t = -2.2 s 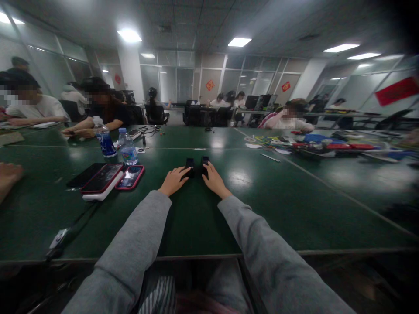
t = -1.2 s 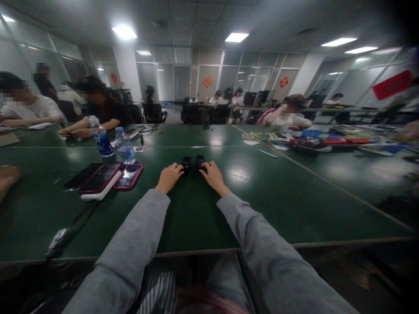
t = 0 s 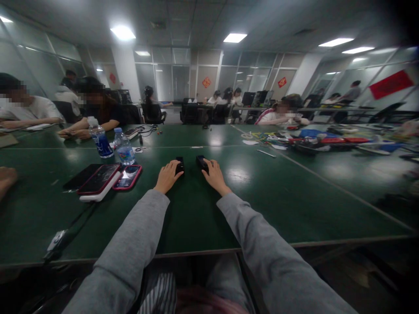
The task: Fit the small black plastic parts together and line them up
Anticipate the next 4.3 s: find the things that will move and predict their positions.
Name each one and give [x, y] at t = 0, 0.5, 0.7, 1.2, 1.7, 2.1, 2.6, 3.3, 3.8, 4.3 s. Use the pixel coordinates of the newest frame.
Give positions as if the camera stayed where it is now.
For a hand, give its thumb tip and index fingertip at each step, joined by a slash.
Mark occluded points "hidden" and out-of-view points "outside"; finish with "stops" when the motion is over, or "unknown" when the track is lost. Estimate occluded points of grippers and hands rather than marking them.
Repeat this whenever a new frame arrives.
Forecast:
black toy car body shell: [180, 164] [180, 165] [180, 165] [180, 162] [179, 162] [181, 161] [174, 149] [168, 161] stops
black toy car body shell: [201, 163] [201, 163] [201, 162] [201, 162] [201, 162] [205, 161] [204, 162] [205, 159] [193, 160] [192, 163]
left hand: [183, 172]/[180, 163] [160, 164]/[150, 156] [170, 165]/[165, 155] [184, 174]/[185, 165] [184, 173]/[185, 167] [186, 171]/[186, 163] [180, 163]/[179, 153] [172, 170]/[172, 163] [172, 170]/[172, 162] [182, 172]/[182, 166]
right hand: [204, 170]/[205, 160] [204, 171]/[203, 161] [203, 171]/[203, 159] [202, 172]/[201, 163] [203, 170]/[201, 163] [205, 169]/[205, 162] [205, 170]/[206, 161] [205, 167]/[207, 159] [193, 169]/[194, 159] [190, 172]/[192, 161]

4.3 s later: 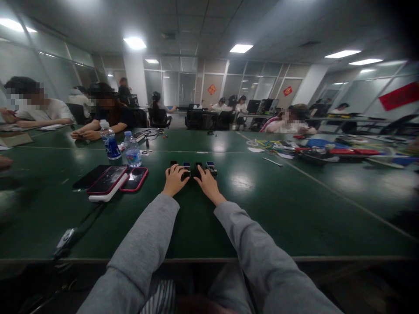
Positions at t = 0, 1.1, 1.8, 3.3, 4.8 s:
black toy car body shell: [198, 168] [199, 170] [199, 170] [199, 170] [323, 207]
toy car chassis with wheels: [211, 168] [210, 168] [210, 167] [328, 220] hidden
left hand: [188, 177]/[188, 171] [178, 170]/[178, 164] [177, 168]/[174, 163] [175, 169]/[175, 166] [175, 169]/[177, 166]
right hand: [195, 177]/[198, 166] [210, 174]/[210, 169] [209, 171]/[211, 161] [334, 224]/[359, 207] [320, 216]/[334, 203]

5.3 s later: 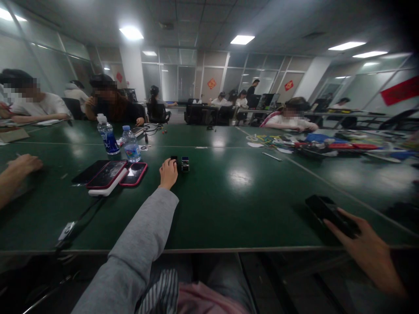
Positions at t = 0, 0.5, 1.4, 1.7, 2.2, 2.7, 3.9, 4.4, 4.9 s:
black toy car body shell: [296, 196] [277, 194] [208, 160] stops
toy car chassis with wheels: [185, 164] [185, 164] [185, 164] [185, 164] [190, 166] [191, 167] hidden [324, 209] [325, 209]

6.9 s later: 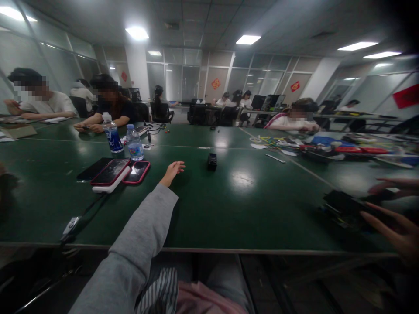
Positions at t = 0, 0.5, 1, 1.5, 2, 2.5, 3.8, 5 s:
black toy car body shell: hidden hidden [304, 212] [188, 170] [188, 165] stops
black toy car body shell: [212, 160] [212, 160] [212, 160] [212, 160] [212, 161] [201, 165] [198, 164] [210, 164]
left hand: [180, 161]/[184, 163] [181, 162]/[185, 164] [181, 163]/[185, 164] [184, 162]/[185, 162] [189, 167]/[188, 162] [188, 167]/[189, 163] [190, 172]/[189, 163] [185, 170]/[185, 162]

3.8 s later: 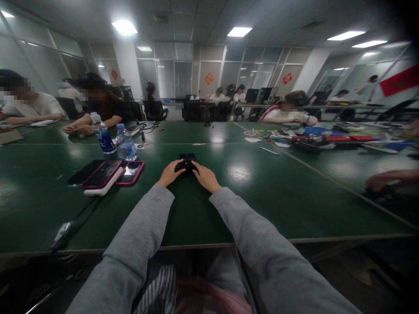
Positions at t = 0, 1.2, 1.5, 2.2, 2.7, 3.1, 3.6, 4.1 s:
black toy car body shell: [183, 161] [180, 161] [180, 160] [182, 161] [181, 155] [168, 156] [177, 161] [175, 161]
black toy car body shell: [192, 161] [204, 160] [203, 160] [204, 156] [207, 159] [207, 149] [198, 161] [198, 161]
left hand: [184, 169]/[183, 160] [180, 167]/[179, 160] [182, 168]/[181, 160] [184, 168]/[183, 161] [183, 163]/[181, 156] [171, 163]/[169, 156] [181, 167]/[178, 162] [180, 166]/[177, 160]
right hand: [195, 170]/[193, 162] [206, 168]/[207, 159] [207, 167]/[207, 159] [207, 164]/[208, 156] [209, 167]/[211, 159] [207, 159]/[210, 152] [199, 168]/[203, 162] [199, 166]/[200, 158]

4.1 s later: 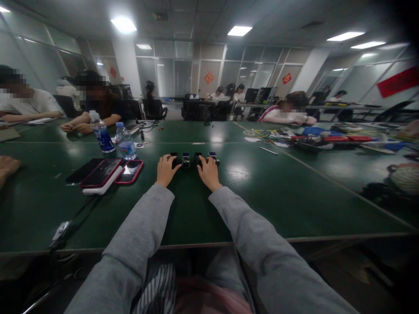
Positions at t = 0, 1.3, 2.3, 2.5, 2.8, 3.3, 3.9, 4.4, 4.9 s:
left hand: [180, 165]/[177, 159] [173, 162]/[177, 160] [176, 163]/[178, 159] [176, 163]/[179, 159] [176, 163]/[178, 158] [176, 163]/[179, 159] [177, 163]/[179, 159] [176, 163]/[178, 159] [168, 160]/[169, 149]
right hand: [199, 165]/[200, 157] [198, 168]/[201, 158] [197, 169]/[200, 155] [197, 169]/[200, 156] [204, 163]/[207, 152] [211, 162]/[212, 157] [210, 162]/[209, 159] [208, 162]/[209, 159] [212, 161]/[216, 151]

